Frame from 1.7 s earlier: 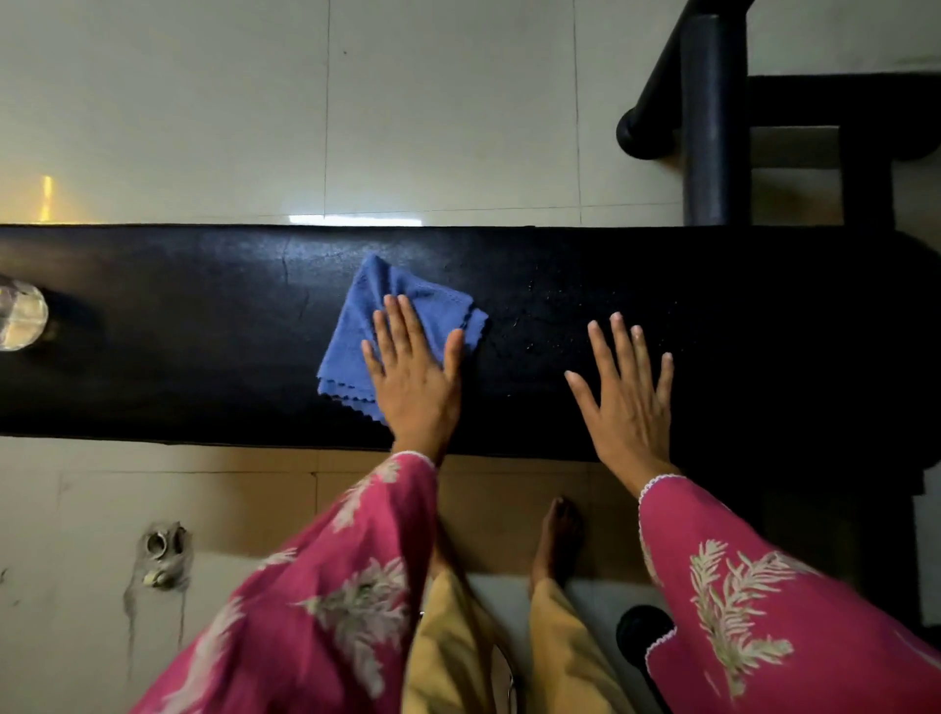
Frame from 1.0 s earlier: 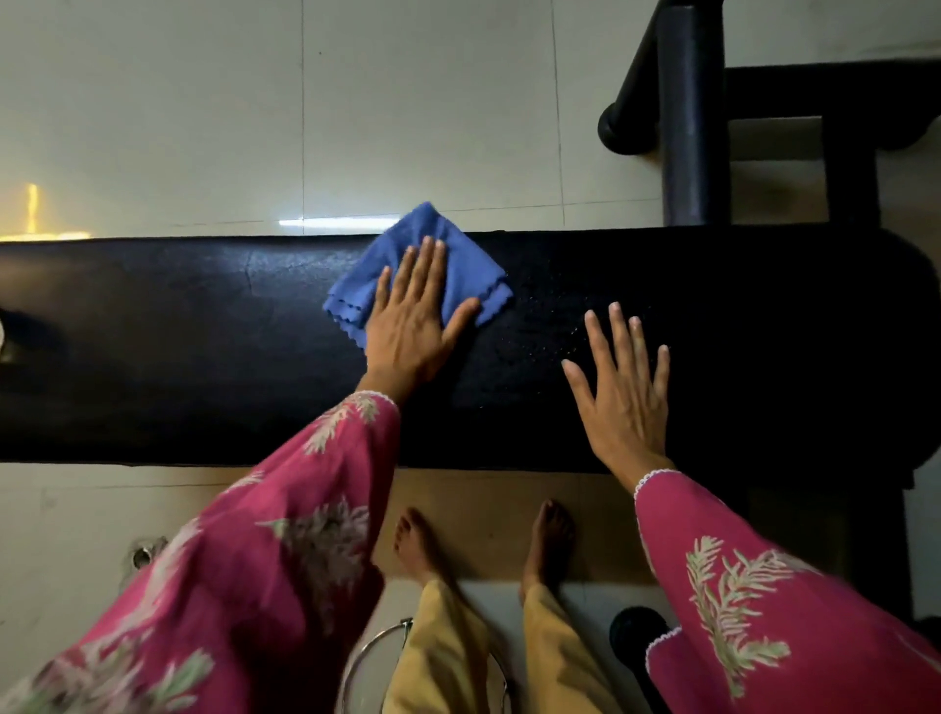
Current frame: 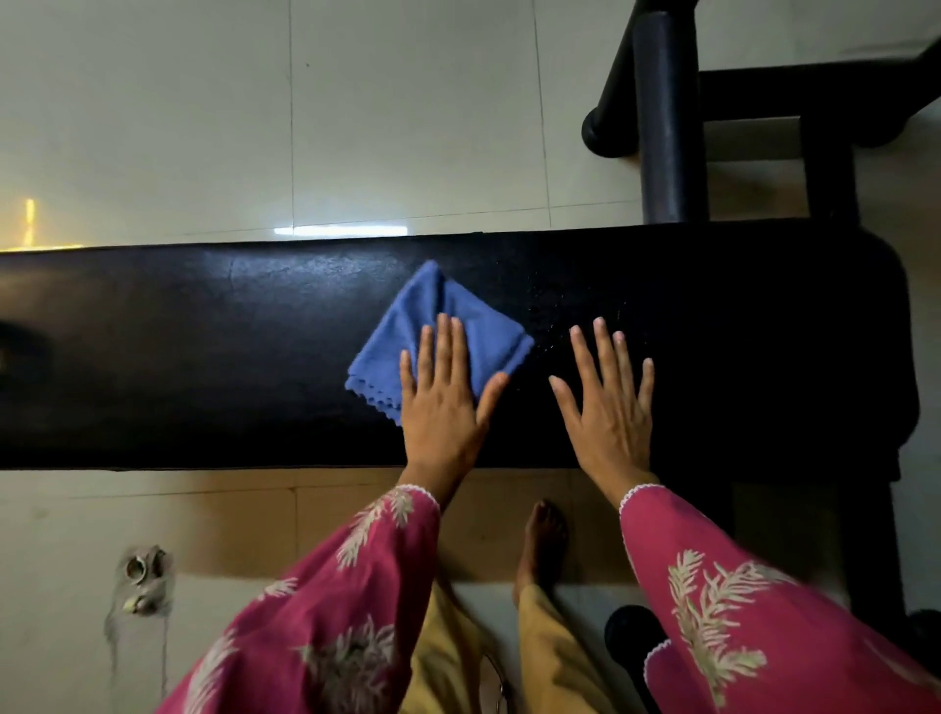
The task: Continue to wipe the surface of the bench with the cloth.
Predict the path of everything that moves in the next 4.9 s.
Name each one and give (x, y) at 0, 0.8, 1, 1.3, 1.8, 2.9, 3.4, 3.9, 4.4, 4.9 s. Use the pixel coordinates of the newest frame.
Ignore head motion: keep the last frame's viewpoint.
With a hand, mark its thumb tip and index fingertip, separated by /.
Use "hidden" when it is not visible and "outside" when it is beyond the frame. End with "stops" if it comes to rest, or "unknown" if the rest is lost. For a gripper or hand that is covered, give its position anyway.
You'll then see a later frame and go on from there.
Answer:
blue cloth: (437, 345) (460, 369) (479, 358) (477, 371) (507, 356) (554, 304) (562, 299) (581, 343) (659, 361) (654, 368)
left hand: (500, 370)/(451, 328) (535, 376)/(466, 339) (523, 379)/(488, 329) (397, 329)/(385, 306) (411, 333)/(398, 297) (441, 302)/(426, 269) (451, 308)/(428, 273) (496, 332)/(465, 288) (504, 358)/(478, 307) (508, 357)/(479, 306)
right hand: (555, 375)/(578, 332) (587, 386)/(613, 344) (588, 386)/(613, 344) (486, 362)/(514, 317) (452, 327)/(491, 283) (486, 291)/(510, 242) (506, 276)/(523, 232) (532, 334)/(548, 294) (624, 337)/(657, 306) (601, 360)/(638, 325)

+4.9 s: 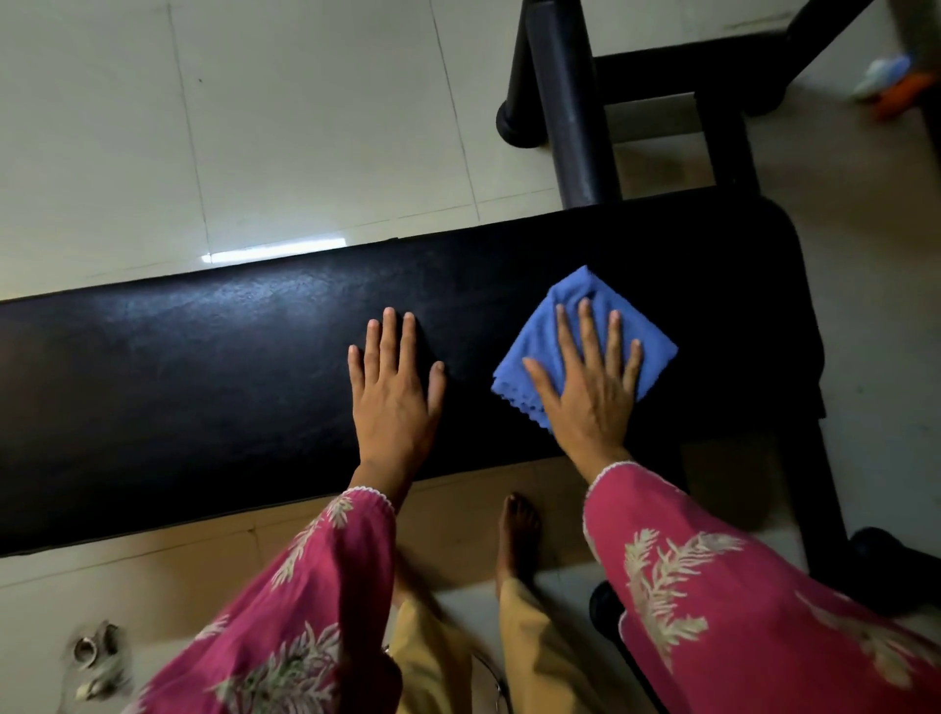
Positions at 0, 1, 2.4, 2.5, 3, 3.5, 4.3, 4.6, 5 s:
blue cloth: (584, 350) (568, 271) (646, 327) (686, 330) (679, 356) (691, 341) (721, 274) (716, 263) (741, 248)
left hand: (439, 362)/(404, 314) (483, 314)/(463, 274) (538, 319)/(532, 282) (547, 315)/(538, 283) (559, 318)/(548, 279) (565, 311)/(553, 273) (588, 271)/(579, 228) (614, 260)/(610, 211) (618, 263)/(613, 212)
right hand: (532, 350)/(564, 311) (509, 262)/(535, 213) (612, 328)/(641, 284) (651, 320)/(688, 290) (622, 347)/(666, 307) (630, 338)/(662, 293) (662, 261)/(691, 214) (659, 252)/(684, 205) (682, 232)/(717, 186)

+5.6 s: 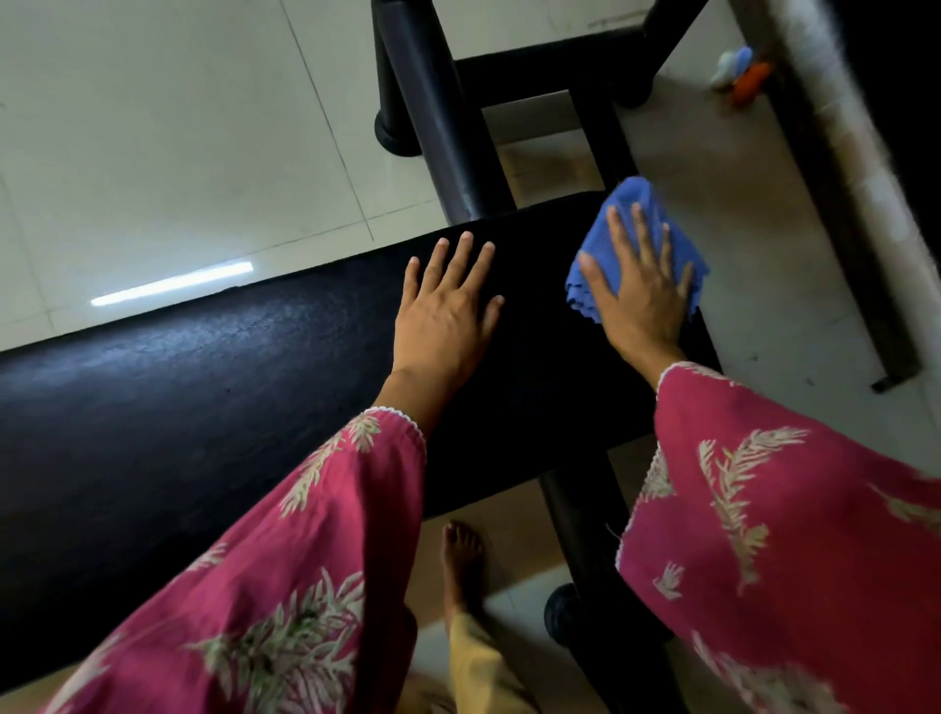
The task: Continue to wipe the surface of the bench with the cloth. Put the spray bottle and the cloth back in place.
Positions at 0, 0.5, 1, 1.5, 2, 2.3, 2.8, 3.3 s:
blue cloth: (637, 259) (658, 349) (401, 513) hidden hidden outside hidden hidden
left hand: (496, 292)/(485, 235) (453, 360)/(442, 297) (186, 496)/(161, 428) unknown
right hand: (583, 258)/(617, 209) (614, 331)/(655, 297) (414, 471)/(412, 463) unknown

